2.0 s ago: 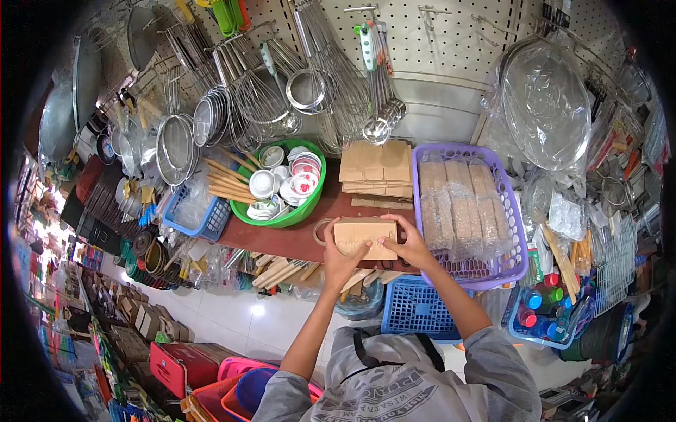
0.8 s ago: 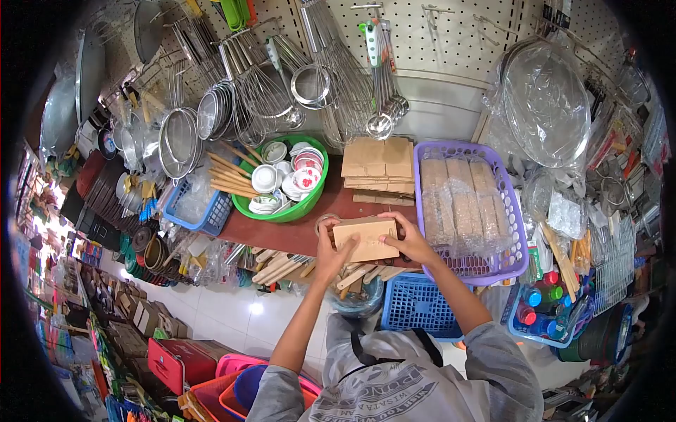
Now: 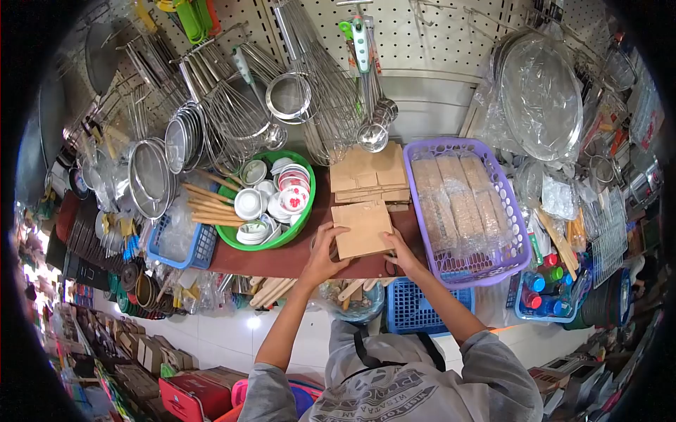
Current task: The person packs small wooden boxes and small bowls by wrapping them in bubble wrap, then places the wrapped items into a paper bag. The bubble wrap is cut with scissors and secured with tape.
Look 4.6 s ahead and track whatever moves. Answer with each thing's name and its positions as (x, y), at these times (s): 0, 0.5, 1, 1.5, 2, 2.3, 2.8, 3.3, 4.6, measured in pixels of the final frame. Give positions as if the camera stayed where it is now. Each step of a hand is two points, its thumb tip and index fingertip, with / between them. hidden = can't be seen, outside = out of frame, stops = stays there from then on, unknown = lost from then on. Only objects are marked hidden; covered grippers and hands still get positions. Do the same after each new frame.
small white bowl with red flowers: (295, 198) (295, 198) (295, 198) (295, 198) (295, 198) (295, 198) (295, 198) (291, 195) (261, 209)
left hand: (349, 261)/(346, 231) (344, 255)/(354, 248) (346, 258)/(350, 251) (347, 254)/(344, 236) (344, 256)/(333, 235) (310, 262)/(303, 246) (272, 234)/(267, 220) (273, 205)/(270, 191) (235, 205)/(257, 195)
right hand: (383, 233)/(387, 224) (389, 218)/(381, 224) (382, 228)/(387, 220) (382, 231)/(385, 223) (371, 246)/(372, 231) (344, 251)/(340, 238) (290, 230)/(285, 214) (286, 212)/(288, 207) (265, 211)/(263, 199)

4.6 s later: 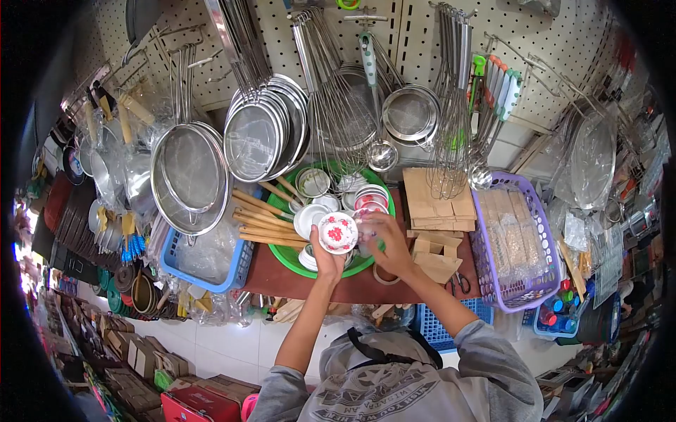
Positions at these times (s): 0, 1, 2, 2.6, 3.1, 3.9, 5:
small white bowl with purple flowers: (371, 214) (371, 214) (341, 233) (331, 237) (333, 237) hidden hidden
small pink-rimmed floral bowl: hidden hidden (372, 215) (372, 215) (372, 215) (341, 234) (340, 238)
right hand: (364, 240)/(363, 227) (366, 242)/(367, 235) (350, 260)/(340, 250) (361, 251)/(361, 228) (365, 249)/(363, 234) (352, 261)/(339, 249) (367, 242)/(371, 237)

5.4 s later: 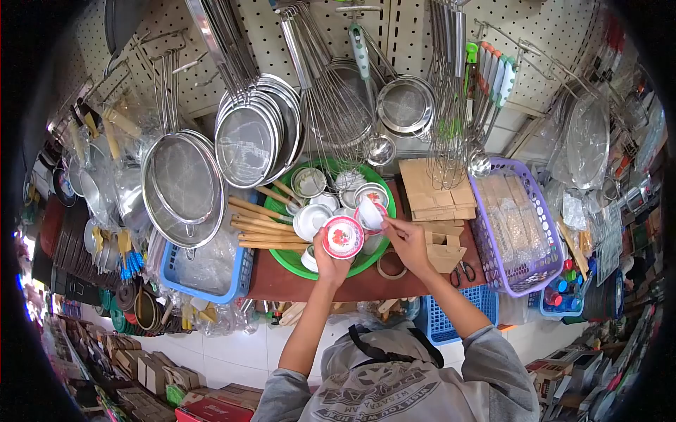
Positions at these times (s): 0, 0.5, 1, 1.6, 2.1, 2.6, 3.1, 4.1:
small brown cardboard box: (441, 248) (441, 248) (441, 248) (446, 250) (445, 258) (442, 263) (439, 261) (442, 257)
small pink-rimmed floral bowl: (371, 214) (346, 234) (364, 244) (422, 256) (424, 276) (422, 281) (432, 279) (400, 276)
left hand: (320, 227)/(344, 219) (324, 228)/(347, 222) (357, 241)/(361, 228) (418, 248)/(414, 248) (421, 266)/(420, 268) (423, 273)/(424, 272) (433, 270)/(432, 270) (395, 265)/(393, 261)
right hand: (382, 227)/(380, 218) (357, 261)/(349, 251) (416, 234)/(412, 226) (459, 254)/(456, 247) (455, 264)/(459, 252) (465, 266)/(457, 250) (456, 269)/(454, 252) (457, 266)/(459, 241)

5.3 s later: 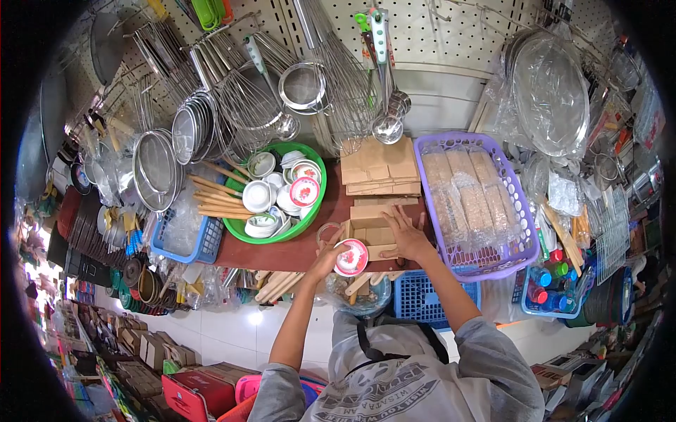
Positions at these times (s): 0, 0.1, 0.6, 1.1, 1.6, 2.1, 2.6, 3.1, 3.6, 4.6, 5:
small pink-rimmed floral bowl: hidden hidden hidden hidden hidden (347, 226) (344, 225) (348, 226) (362, 220) (373, 235) (373, 235)
small pink-rimmed floral bowl: (350, 257) (350, 257) (352, 230) (352, 228) (357, 229) (380, 208) (374, 238) (372, 238) (372, 238) hidden hidden
left hand: (344, 248)/(342, 237) (344, 248)/(343, 239) (344, 227)/(340, 210) (341, 221)/(354, 209) (342, 221)/(353, 217) (324, 220)/(340, 214) (322, 219)/(338, 212) (326, 218)/(344, 212) (327, 217)/(344, 210) (326, 220)/(343, 214) (329, 222)/(349, 217)
right hand: (382, 259)/(385, 213) (381, 260)/(384, 214) (381, 258)/(382, 215) (380, 254)/(382, 214) (368, 223)/(373, 216) (391, 204)/(395, 201) (380, 232)/(383, 226) (367, 224)/(370, 220) (377, 213)/(378, 209) (378, 224)/(382, 219) (365, 228)/(371, 219)

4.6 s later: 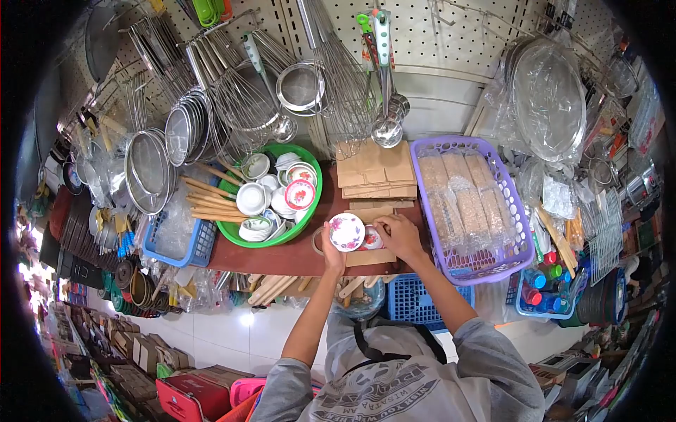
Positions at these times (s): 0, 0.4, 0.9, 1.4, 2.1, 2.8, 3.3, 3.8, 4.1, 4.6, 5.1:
small white bowl with red flowers: hidden hidden (339, 229) (341, 231) (358, 230) (368, 239) (368, 238) (368, 238) (368, 238) (368, 238) hidden
small white bowl with purple flowers: (345, 232) (351, 236) (374, 219) (369, 240) (369, 243) hidden hidden hidden hidden hidden hidden
left hand: (322, 223)/(339, 218) (325, 225)/(345, 221) (316, 224)/(335, 216) (317, 225)/(336, 218) (328, 223)/(343, 212) (337, 222)/(343, 212) (340, 223)/(344, 211) (343, 236)/(340, 220) (347, 252)/(330, 230) (363, 262)/(353, 239) (358, 245)/(348, 233)
right hand: (375, 228)/(378, 223) (362, 232)/(369, 223) (387, 214)/(392, 212) (377, 233)/(380, 227) (372, 225)/(376, 220) (378, 232)/(380, 227) (406, 223)/(402, 207) (385, 235)/(394, 212) (385, 235)/(393, 212) (386, 235)/(393, 212) (393, 230)/(391, 220)

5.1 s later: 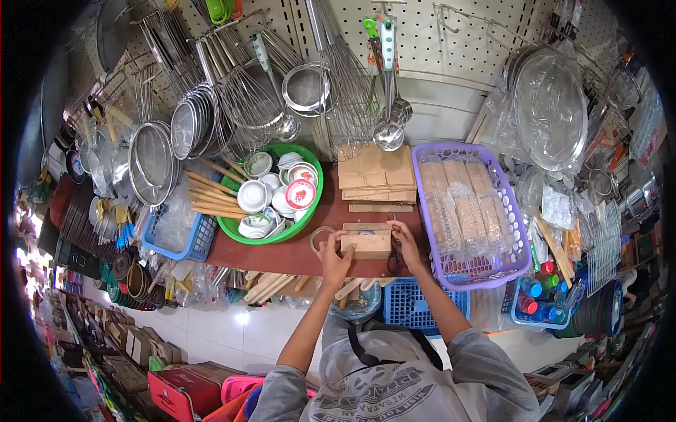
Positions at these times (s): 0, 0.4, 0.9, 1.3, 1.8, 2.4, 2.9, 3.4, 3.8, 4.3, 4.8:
roll of clear tape: (323, 241) (323, 241) (323, 241) (323, 241) (323, 241) (324, 241) (326, 255) (308, 268) (289, 254) (277, 229) (275, 227)
left hand: (355, 246)/(346, 234) (353, 246)/(341, 237) (367, 236)/(349, 217) (367, 230)/(349, 205) (363, 234)/(348, 204) (326, 251)/(327, 239) (321, 273)/(322, 263) (307, 274)/(295, 255) (281, 254)/(278, 240) (266, 228)/(269, 211) (262, 219)/(270, 208)
right hand: (391, 233)/(389, 223) (383, 235)/(390, 230) (380, 239)/(392, 232) (372, 240)/(383, 236) (366, 240)/(380, 238) (352, 250)/(355, 247) (328, 272)/(327, 261) (316, 273)/(319, 274) (301, 260)/(299, 268) (280, 237)/(281, 246) (267, 234)/(271, 245)

